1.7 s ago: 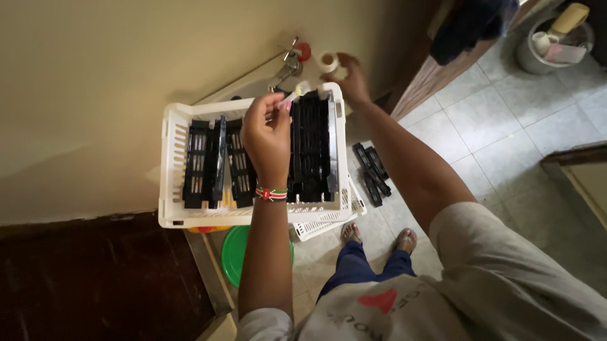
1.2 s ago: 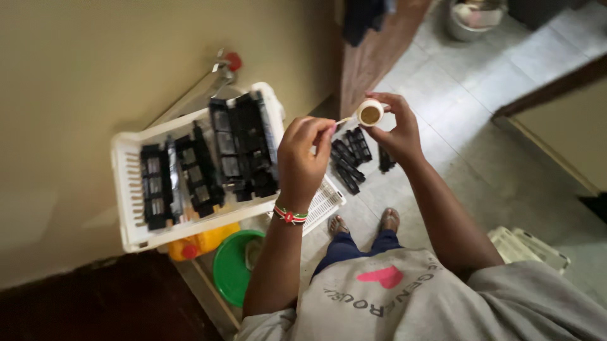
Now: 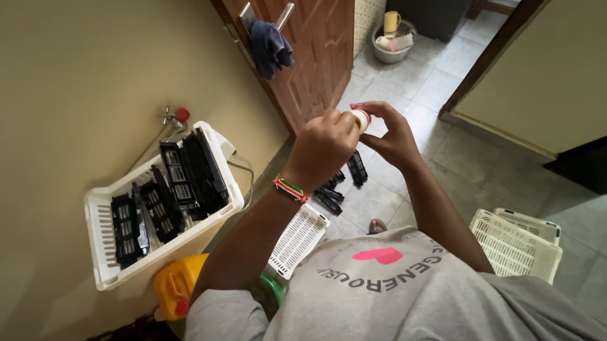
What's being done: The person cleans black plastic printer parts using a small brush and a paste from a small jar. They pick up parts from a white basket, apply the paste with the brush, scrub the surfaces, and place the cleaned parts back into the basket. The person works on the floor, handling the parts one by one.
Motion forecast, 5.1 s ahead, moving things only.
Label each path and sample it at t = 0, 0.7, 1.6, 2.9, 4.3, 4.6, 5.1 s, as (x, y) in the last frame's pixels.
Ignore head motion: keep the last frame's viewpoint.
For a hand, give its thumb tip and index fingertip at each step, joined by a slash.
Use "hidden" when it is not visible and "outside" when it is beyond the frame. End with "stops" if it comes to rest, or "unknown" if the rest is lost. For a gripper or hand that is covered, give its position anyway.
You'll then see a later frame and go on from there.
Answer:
small white paste jar with red label: (359, 119) (346, 114) (346, 110) (350, 113) (342, 116) (342, 123) (336, 124)
left hand: (350, 131)/(349, 128) (336, 124)/(331, 131) (339, 121)/(338, 114) (345, 141)/(343, 133) (337, 136)/(338, 132) (335, 140)/(338, 133) (322, 136)/(327, 134)
right hand: (355, 136)/(359, 108) (342, 131)/(351, 106) (339, 129)/(347, 103) (342, 121)/(360, 99) (340, 125)/(349, 103) (344, 130)/(348, 108) (341, 134)/(341, 110)

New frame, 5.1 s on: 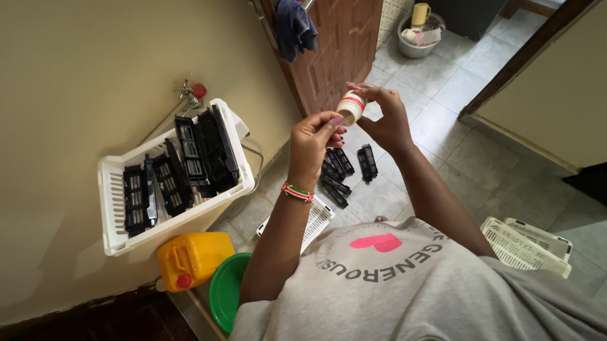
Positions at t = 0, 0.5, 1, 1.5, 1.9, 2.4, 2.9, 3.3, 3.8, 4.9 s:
small white paste jar with red label: (351, 107) (343, 112) (347, 113) (347, 114) (346, 116) (339, 113) (340, 114) (338, 115) (339, 117) (334, 119)
small clear-handled brush: (340, 119) (329, 125) (323, 123) (334, 125) (334, 135) (328, 132) (329, 123) hidden hidden (324, 134)
left hand: (336, 118)/(341, 116) (318, 124)/(323, 123) (310, 126)/(314, 126) (335, 137)/(334, 129) (329, 134)/(332, 135) (322, 140)/(323, 140) (325, 132)/(324, 129) (331, 133)/(329, 129) (330, 131)/(332, 125) (317, 138)/(321, 133)
right hand: (355, 118)/(358, 92) (341, 125)/(347, 97) (344, 123)/(350, 97) (347, 122)/(353, 100) (348, 119)/(353, 104) (345, 117)/(349, 101) (335, 124)/(347, 104) (335, 125)/(345, 108) (340, 120)/(349, 105) (338, 120)/(346, 106)

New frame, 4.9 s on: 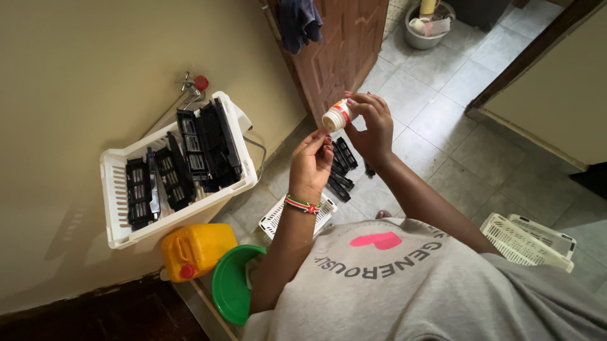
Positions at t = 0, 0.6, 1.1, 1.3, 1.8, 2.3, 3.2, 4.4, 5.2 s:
left hand: (321, 134)/(325, 130) (314, 135)/(318, 137) (328, 131)/(333, 132) (325, 133)/(329, 131) (319, 134)/(324, 134) (323, 133)/(325, 131) (323, 125)/(327, 125) (311, 133)/(316, 133) (310, 136)/(314, 136)

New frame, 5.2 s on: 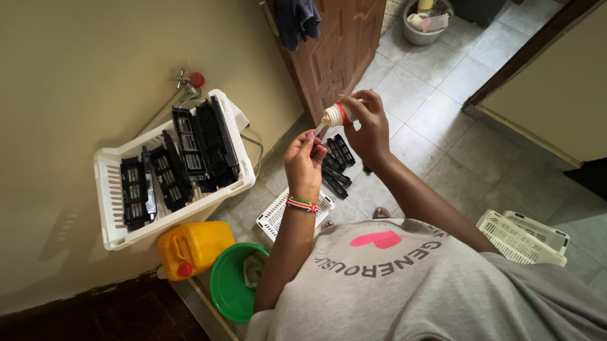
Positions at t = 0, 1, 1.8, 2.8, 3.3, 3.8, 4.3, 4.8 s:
small white paste jar with red label: (340, 114) (352, 108) (351, 111) (372, 137) (338, 143) (323, 151) stops
small clear-handled brush: (319, 128) (331, 128) (320, 117) (356, 146) (325, 156) (315, 155) (327, 154) (331, 134)
black slotted plastic printer part: (338, 176) (338, 176) (338, 176) (338, 176) (338, 176) (342, 168) (345, 159) (348, 134)
left hand: (309, 134)/(313, 134) (322, 141)/(324, 138) (307, 130)/(309, 126) (357, 157)/(357, 157) (328, 160)/(328, 160) (319, 161)/(318, 160) (328, 159)/(328, 159) (333, 140)/(331, 139)
right hand: (344, 119)/(341, 98) (350, 114)/(358, 93) (339, 130)/(346, 101) (368, 156)/(372, 147) (336, 153)/(337, 147) (325, 154)/(320, 147) (355, 163)/(354, 159) (347, 127)/(341, 131)

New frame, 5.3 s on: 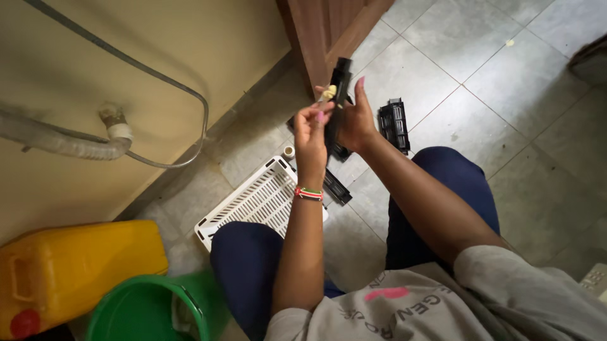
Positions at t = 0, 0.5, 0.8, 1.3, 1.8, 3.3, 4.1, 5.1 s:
small clear-handled brush: (324, 99) (292, 97) (312, 104) (358, 110) (358, 110) (343, 117) (326, 109) (356, 135)
black slotted plastic printer part: (338, 102) (356, 92) (353, 83) (361, 102) (359, 101) (349, 128) (344, 108) (347, 108)
left hand: (316, 115)/(320, 112) (288, 115)/(291, 113) (308, 119)/(309, 117) (343, 121)/(345, 114) (345, 120)/(347, 111) (330, 127)/(333, 123) (320, 123)/(321, 120) (349, 141)/(353, 137)
right hand: (367, 82)/(319, 92) (342, 89)/(358, 73) (391, 74)/(361, 53) (397, 67)/(347, 73) (392, 69)/(342, 77) (365, 81)/(326, 96) (365, 90)/(332, 97) (356, 95)/(337, 107)

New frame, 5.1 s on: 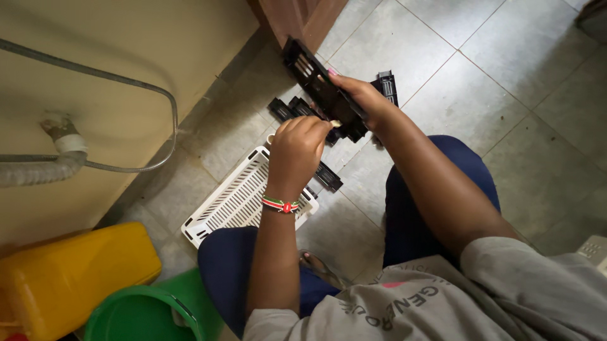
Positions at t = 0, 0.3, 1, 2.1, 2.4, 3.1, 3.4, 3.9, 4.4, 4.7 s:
small clear-handled brush: (332, 125) (336, 130) (336, 135) (321, 128) (279, 93) (296, 112) (297, 118) (294, 115) (282, 106) (283, 96)
black slotted plastic printer part: (324, 90) (325, 96) (326, 106) (323, 105) (327, 97) (348, 133) (354, 162) (339, 151) stops
black slotted plastic printer part: (325, 175) (325, 175) (325, 175) (325, 175) (325, 175) (325, 175) (325, 175) (296, 145) (277, 163) (223, 158)
left hand: (325, 132)/(328, 127) (332, 135)/(335, 130) (324, 141)/(332, 137) (302, 130)/(313, 122) (264, 97)/(270, 92) (285, 124)/(292, 117) (287, 127)/(292, 121) (284, 124)/(290, 119) (272, 117)/(277, 110) (270, 109)/(276, 102)
right hand: (333, 75)/(314, 89) (328, 81)/(314, 96) (320, 91)/(312, 111) (323, 88)/(312, 112) (334, 78)/(309, 91) (347, 119)/(348, 123) (355, 152)/(355, 153) (326, 169)/(333, 156) (321, 164)/(324, 166) (302, 126)/(305, 113)

